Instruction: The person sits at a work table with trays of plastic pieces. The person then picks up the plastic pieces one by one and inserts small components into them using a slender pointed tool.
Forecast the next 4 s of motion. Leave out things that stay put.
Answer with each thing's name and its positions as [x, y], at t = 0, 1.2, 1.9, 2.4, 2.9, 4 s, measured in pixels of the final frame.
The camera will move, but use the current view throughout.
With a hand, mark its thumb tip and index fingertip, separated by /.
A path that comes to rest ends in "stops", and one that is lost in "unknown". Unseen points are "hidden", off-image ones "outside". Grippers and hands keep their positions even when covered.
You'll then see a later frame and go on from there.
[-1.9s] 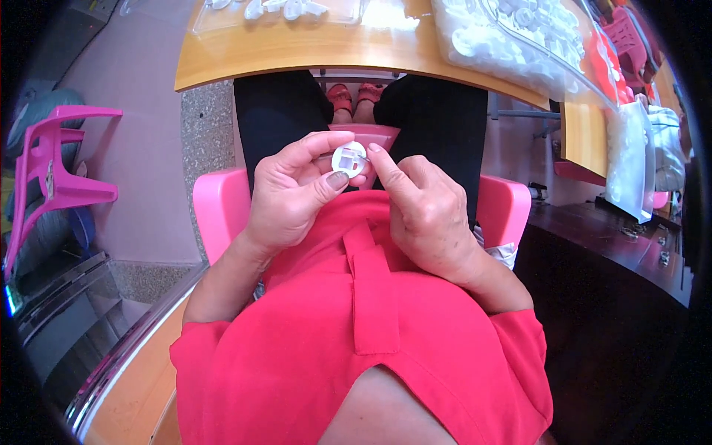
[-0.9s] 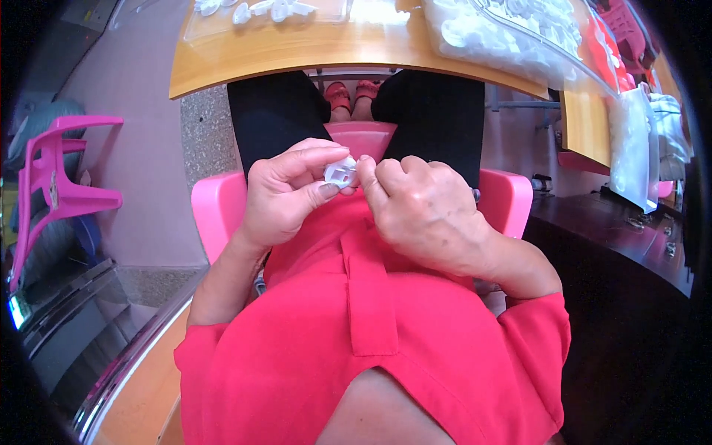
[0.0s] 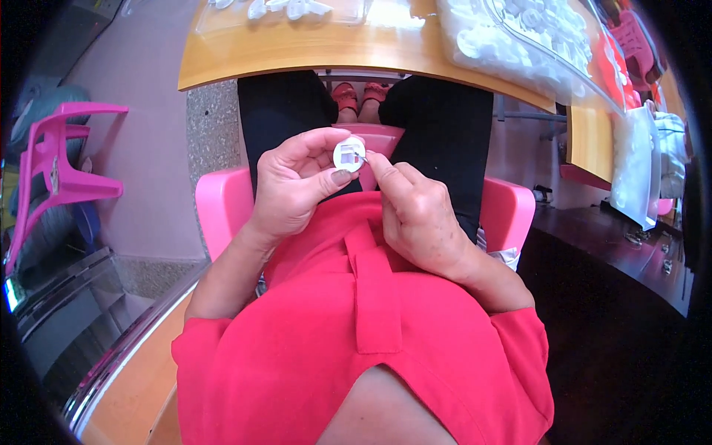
round white plastic piece: [349, 155] [339, 154] [345, 163] [347, 167] [354, 155] [389, 121]
slender pointed tool with clear handle: [364, 159] [354, 164] [357, 171] [354, 171] [374, 160] [409, 130]
left hand: [347, 175]/[346, 133] [334, 160]/[340, 139] [334, 157]/[353, 146] [339, 160]/[356, 153] [334, 148]/[357, 136] [376, 116]/[386, 100]
right hand: [389, 200]/[376, 155] [388, 186]/[373, 154] [388, 194]/[370, 159] [383, 188]/[374, 158] [406, 187]/[392, 151] [438, 164]/[434, 131]

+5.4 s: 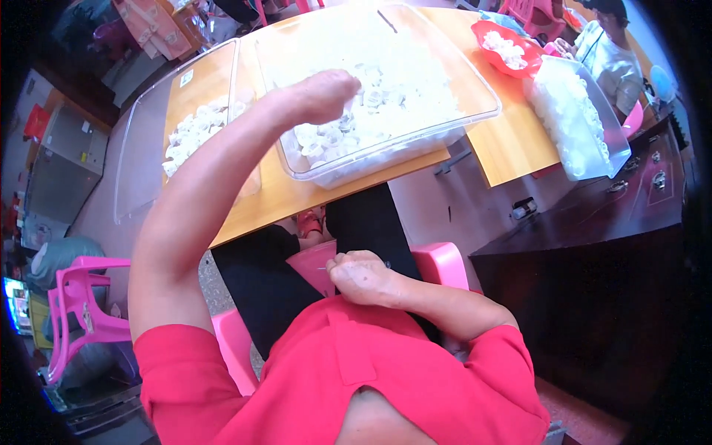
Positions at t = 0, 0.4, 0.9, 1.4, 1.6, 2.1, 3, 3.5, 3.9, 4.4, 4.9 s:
round white plastic piece: hidden [278, 272] [269, 317] [243, 333] [235, 340] [238, 341] [244, 336] [246, 335] stops
slender pointed tool with clear handle: [323, 268] [303, 266] [274, 308] [252, 324] [255, 337] [252, 338] [256, 333] [257, 333] [257, 329] stops
left hand: [339, 98]/[347, 100] [276, 278]/[276, 275] [272, 321]/[267, 317] [246, 343]/[239, 324] [236, 348]/[230, 329] [238, 350]/[235, 330] [246, 343]/[242, 325] [246, 342]/[245, 325] [250, 340]/[246, 324] [245, 337]/[243, 319] [245, 336]/[244, 319]
right hand: [342, 280]/[340, 279] [314, 277]/[302, 274] [274, 317]/[265, 304] [259, 336]/[250, 327] [277, 343]/[252, 333] [274, 346]/[248, 334] [276, 336]/[251, 328] [278, 336]/[253, 329] [275, 334]/[253, 326] [285, 332]/[257, 321] [281, 332]/[256, 321]

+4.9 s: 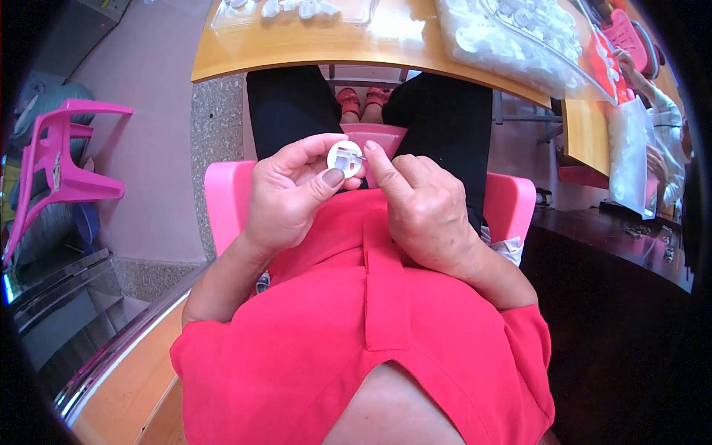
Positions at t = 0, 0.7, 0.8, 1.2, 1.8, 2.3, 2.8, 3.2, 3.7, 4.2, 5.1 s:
round white plastic piece: [345, 159] [349, 153] [351, 153] [355, 155] [356, 159] [354, 151] [360, 160] [359, 159] [361, 164] [367, 169] [375, 162]
slender pointed tool with clear handle: [360, 158] [380, 155] [373, 157] [370, 156] [369, 158] [368, 152] [373, 158] [376, 156] [375, 161] [377, 170] [388, 163]
left hand: [337, 171]/[345, 139] [345, 169]/[348, 134] [347, 169]/[349, 133] [351, 170]/[353, 138] [357, 174]/[358, 144] [347, 167]/[353, 134] [355, 174]/[363, 144] [353, 171]/[359, 139] [358, 181]/[365, 149] [359, 181]/[370, 154] [368, 173]/[375, 146]
right hand: [401, 183]/[374, 146] [416, 184]/[396, 148] [413, 184]/[392, 149] [405, 180]/[387, 146] [401, 187]/[385, 148] [397, 184]/[385, 145] [406, 192]/[388, 154] [411, 182]/[392, 147] [408, 192]/[391, 152] [407, 194]/[397, 159] [414, 182]/[408, 149]

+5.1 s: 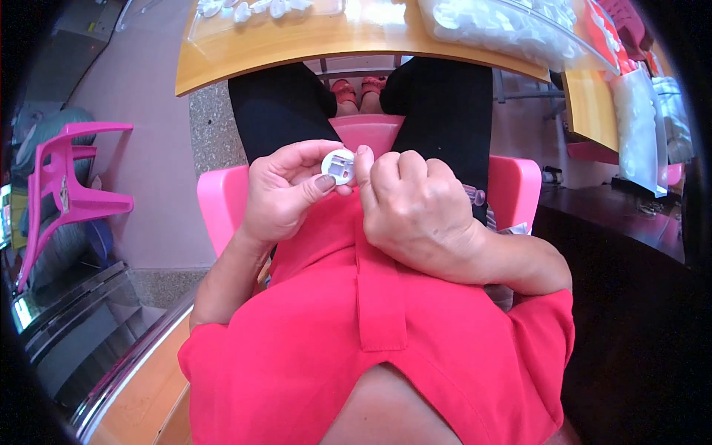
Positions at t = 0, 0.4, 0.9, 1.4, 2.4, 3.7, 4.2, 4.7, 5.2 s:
round white plastic piece: [339, 166] [333, 168] [302, 150] [302, 153] [309, 149] [323, 163] [312, 160] [313, 153] [326, 149]
slender pointed tool with clear handle: [353, 166] [344, 168] [326, 151] [318, 158] [327, 160] [329, 168] [320, 164] [324, 157] [346, 155]
left hand: [332, 179]/[339, 147] [329, 179]/[334, 148] [299, 169]/[300, 124] [302, 171]/[298, 133] [308, 161]/[308, 135] [311, 163]/[328, 146] [293, 157]/[316, 140] [298, 152]/[317, 136] [302, 148]/[323, 132]
right hand: [385, 183]/[373, 147] [378, 182]/[383, 168] [361, 184]/[343, 147] [347, 188]/[329, 151] [363, 179]/[350, 150] [361, 184]/[350, 151] [355, 183]/[339, 146] [362, 179]/[343, 138] [392, 185]/[370, 141]

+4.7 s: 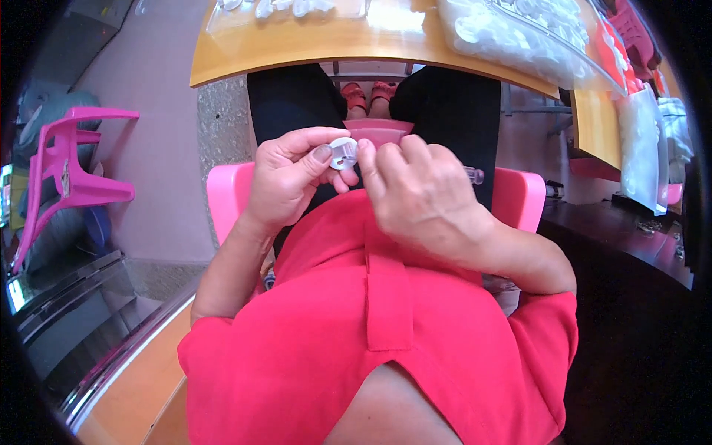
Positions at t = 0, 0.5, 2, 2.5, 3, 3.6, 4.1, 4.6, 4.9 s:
round white plastic piece: hidden hidden hidden hidden [464, 131] [326, 153] [317, 160] stops
slender pointed tool with clear handle: [354, 158] [377, 158] [504, 125] [543, 112] [492, 100] [357, 142] [340, 163] [340, 163] [341, 157]
left hand: [328, 151]/[347, 138] [334, 148]/[354, 134] outside unknown
right hand: [388, 182]/[375, 142] [417, 189]/[401, 147] [510, 137]/[520, 152] [556, 143]/[551, 114] [498, 134]/[477, 104] [381, 171]/[363, 136] [381, 186]/[342, 153] [373, 189]/[344, 154] [374, 191]/[344, 151]

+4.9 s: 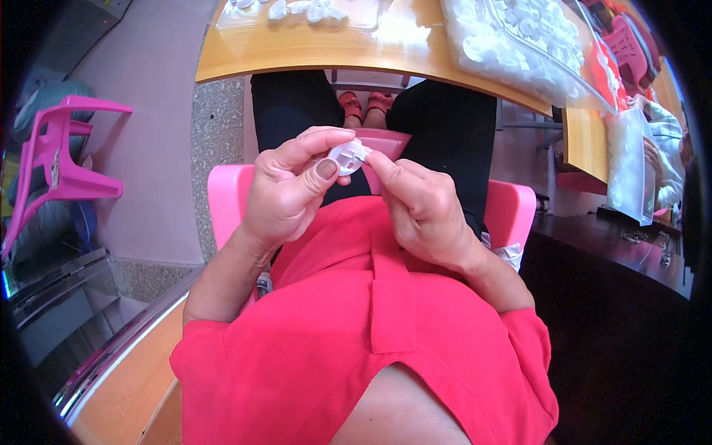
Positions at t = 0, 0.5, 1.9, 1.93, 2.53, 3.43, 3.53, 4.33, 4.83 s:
round white plastic piece: [347, 157] [349, 150] [365, 160] [366, 160] [380, 174] [361, 150] [361, 149] [372, 162] [364, 152]
slender pointed tool with clear handle: [363, 159] [366, 150] [377, 160] [377, 160] [388, 173] [374, 154] [374, 155] [380, 170] [386, 165]
left hand: [335, 165]/[349, 136] [334, 153]/[348, 127] [359, 168]/[367, 142] [359, 169]/[368, 143] [373, 181]/[383, 158] [356, 163]/[360, 126] [356, 162]/[360, 127] [377, 175]/[382, 149] [345, 146]/[365, 130]
right hand: [391, 193]/[369, 153] [397, 180]/[371, 144] [404, 189]/[390, 148] [405, 188]/[390, 148] [411, 191]/[403, 162] [398, 191]/[388, 151] [395, 189]/[387, 149] [400, 186]/[409, 181] [421, 191]/[405, 155]

